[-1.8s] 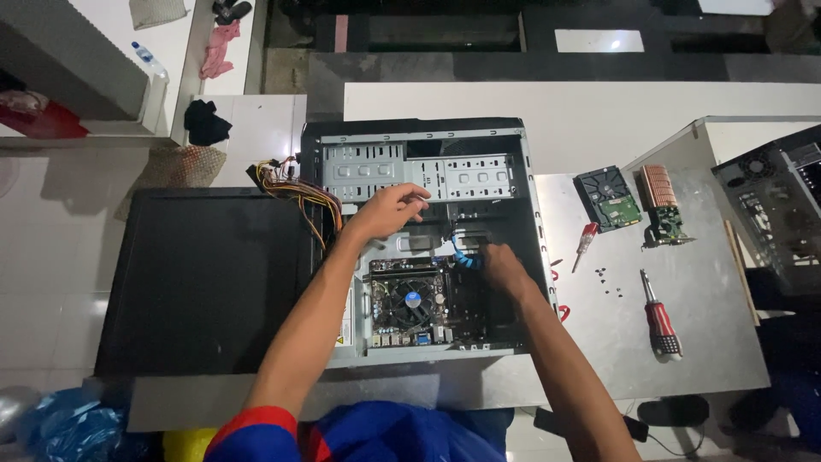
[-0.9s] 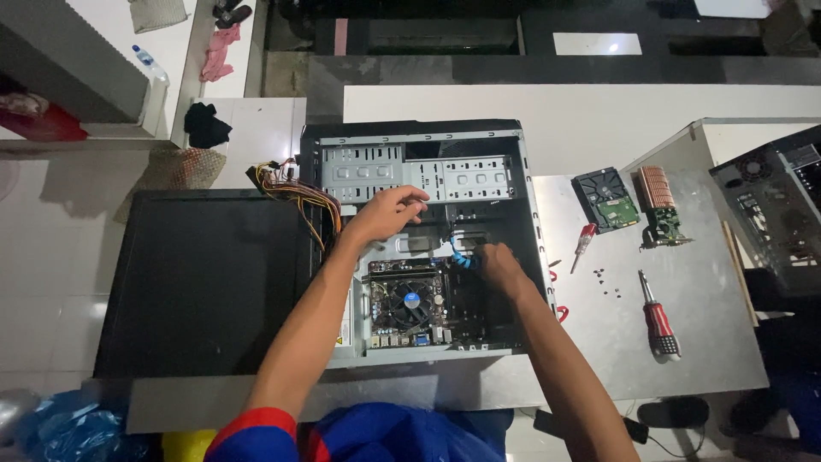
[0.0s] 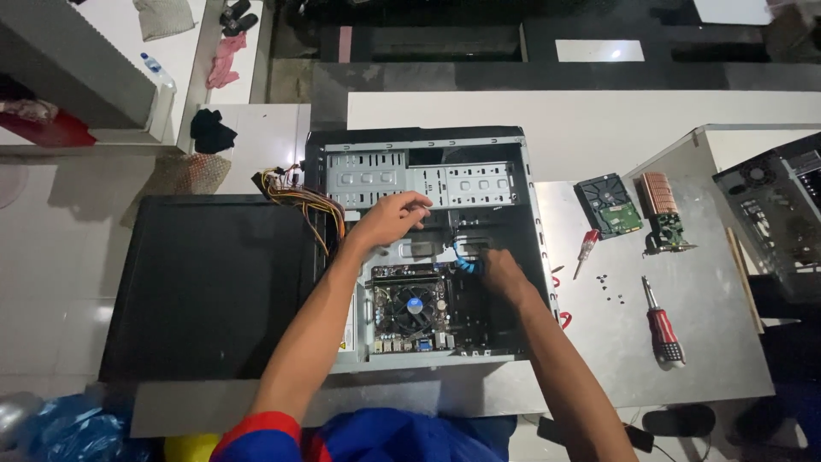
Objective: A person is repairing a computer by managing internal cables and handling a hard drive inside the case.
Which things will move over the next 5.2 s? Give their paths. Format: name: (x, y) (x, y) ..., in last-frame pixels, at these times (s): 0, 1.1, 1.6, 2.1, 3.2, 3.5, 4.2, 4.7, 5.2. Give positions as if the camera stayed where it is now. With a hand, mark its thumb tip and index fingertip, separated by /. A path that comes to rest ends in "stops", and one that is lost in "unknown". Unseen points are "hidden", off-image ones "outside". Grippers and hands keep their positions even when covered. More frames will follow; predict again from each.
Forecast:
left hand: (422, 212)/(431, 206) (463, 271)/(478, 263) (463, 283)/(481, 261) (464, 285)/(479, 263) (454, 262)/(460, 248) stops
right hand: (483, 261)/(485, 275) (497, 264)/(496, 259) (491, 275)/(491, 275) (485, 266)/(488, 270) (491, 271)/(491, 270) (488, 274)/(495, 277) (486, 269)/(489, 276) (492, 267)/(492, 280) (488, 266)/(487, 274)

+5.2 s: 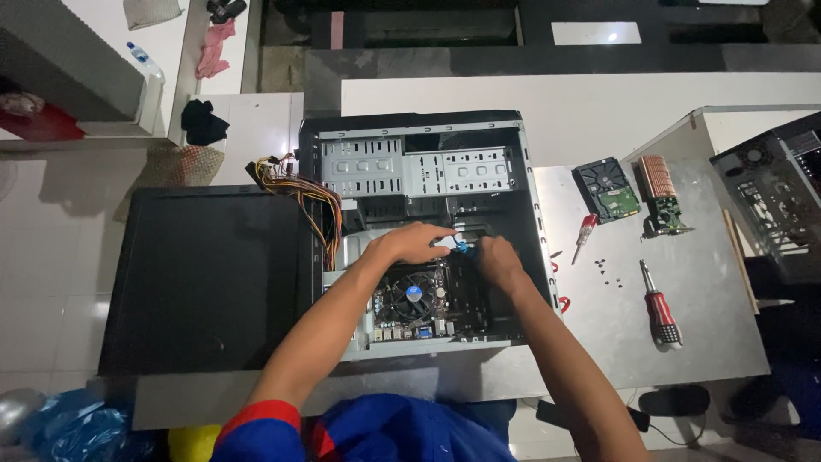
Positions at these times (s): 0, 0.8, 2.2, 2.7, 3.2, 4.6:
left hand: (452, 248)/(458, 233) (449, 245)/(455, 232) (443, 245)/(441, 244) (441, 245)/(442, 245) (443, 242)/(435, 248) (256, 169)/(258, 171)
right hand: (486, 252)/(485, 261) (485, 257)/(484, 261) (468, 262)/(467, 247) (468, 259)/(470, 245) (460, 248)/(464, 246) (457, 227)/(464, 226)

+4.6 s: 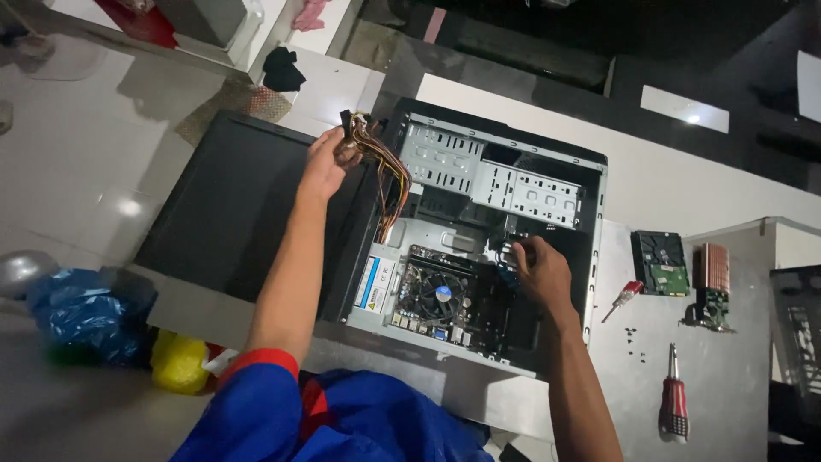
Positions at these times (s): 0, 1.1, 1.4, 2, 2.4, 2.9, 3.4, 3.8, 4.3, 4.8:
blue spiral-wrapped cable bundle: (508, 258) (506, 265) (508, 268) (507, 268) (509, 268) (509, 267) (510, 267) (522, 276) (520, 274) (516, 272)
yellow and red power lead with connector: hidden hidden hidden hidden (370, 130) (338, 101) (411, 143) (440, 200) (441, 216) (443, 223)
left hand: (343, 126)/(344, 129) (269, 121)/(271, 128) (284, 118)/(275, 119) (325, 106)/(323, 113) (376, 132)/(355, 123) (337, 66)/(343, 55) (426, 96)/(438, 121) (493, 228)/(485, 233) (489, 250)/(484, 243) (513, 237)/(516, 230)
right hand: (516, 246)/(520, 247) (508, 245)/(514, 249) (508, 246)/(514, 249) (506, 247)/(511, 250) (507, 246)/(511, 250) (510, 250)/(512, 254) (513, 250)/(514, 255) (528, 239)/(542, 216) (533, 238)/(540, 220) (519, 244)/(526, 224)

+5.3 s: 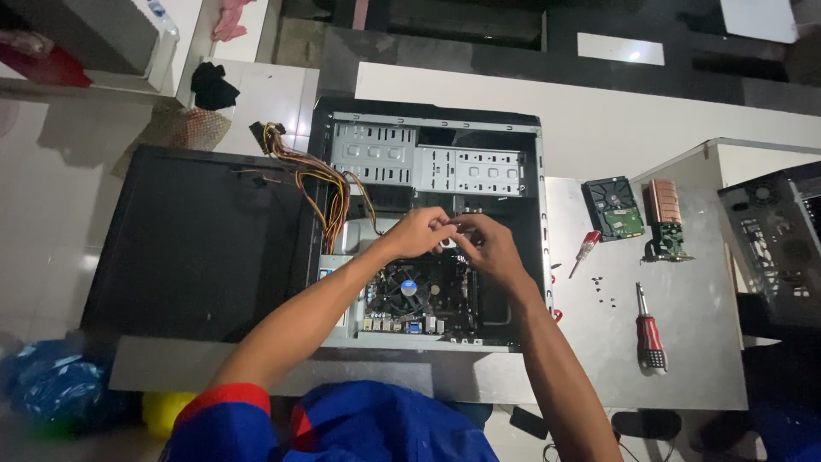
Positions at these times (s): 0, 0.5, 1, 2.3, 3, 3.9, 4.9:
yellow and red power lead with connector: (377, 231) (377, 231) (378, 231) (392, 236) stops
left hand: (457, 228)/(450, 230) (452, 230)/(450, 231) (440, 240)/(438, 248) (444, 232)/(443, 242) (449, 243)/(442, 241) (454, 201)/(441, 224) (454, 204)/(436, 224)
right hand: (450, 236)/(452, 221) (449, 238)/(452, 225) (485, 221)/(488, 212) (456, 246)/(460, 237) (457, 244)/(460, 237) (453, 243)/(461, 240) (451, 240)/(456, 243)

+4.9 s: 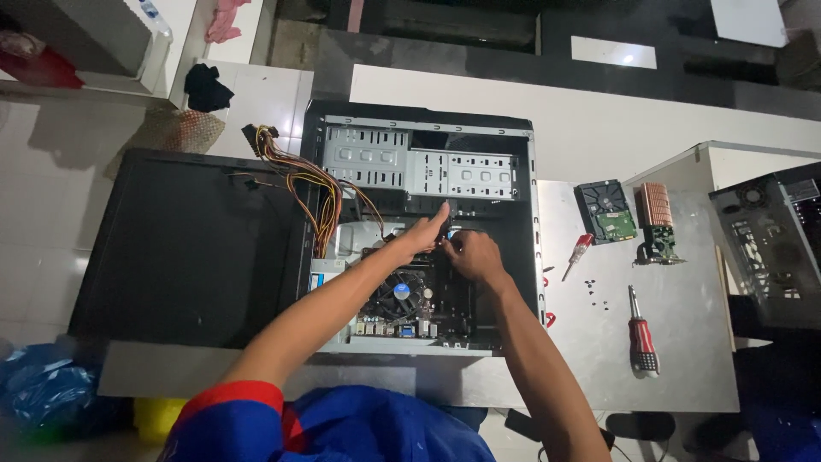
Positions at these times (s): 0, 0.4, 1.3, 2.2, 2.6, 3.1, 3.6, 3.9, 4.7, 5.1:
yellow and red power lead with connector: (386, 237) (388, 232) (387, 230) (385, 227) (386, 226) (385, 225) (382, 215) (388, 234) stops
left hand: (449, 206)/(431, 225) (451, 203)/(431, 221) (451, 205)/(435, 217) (456, 217)/(439, 220) (456, 216)/(441, 219) (457, 218)/(439, 218) (449, 231)/(445, 214) (384, 160)/(387, 151) (341, 149)/(343, 144) (288, 146)/(245, 136)

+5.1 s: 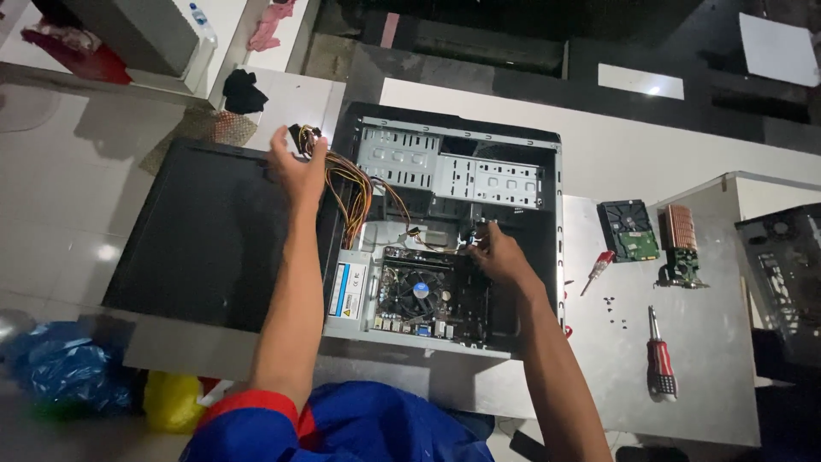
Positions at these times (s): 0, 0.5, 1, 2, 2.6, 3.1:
blue spiral-wrapped cable bundle: (473, 240) (476, 240) (475, 242) (474, 240) (482, 247) (486, 264)
left hand: (325, 141)/(285, 129) (320, 150)/(317, 142) (316, 125)/(319, 121) (402, 174)/(400, 160) (402, 174)/(399, 160) (402, 172)/(395, 174)
right hand: (469, 249)/(477, 239) (475, 245)/(483, 233) (478, 256)/(480, 246) (476, 245)/(477, 245) (492, 238)/(492, 237) (631, 238)/(658, 234)

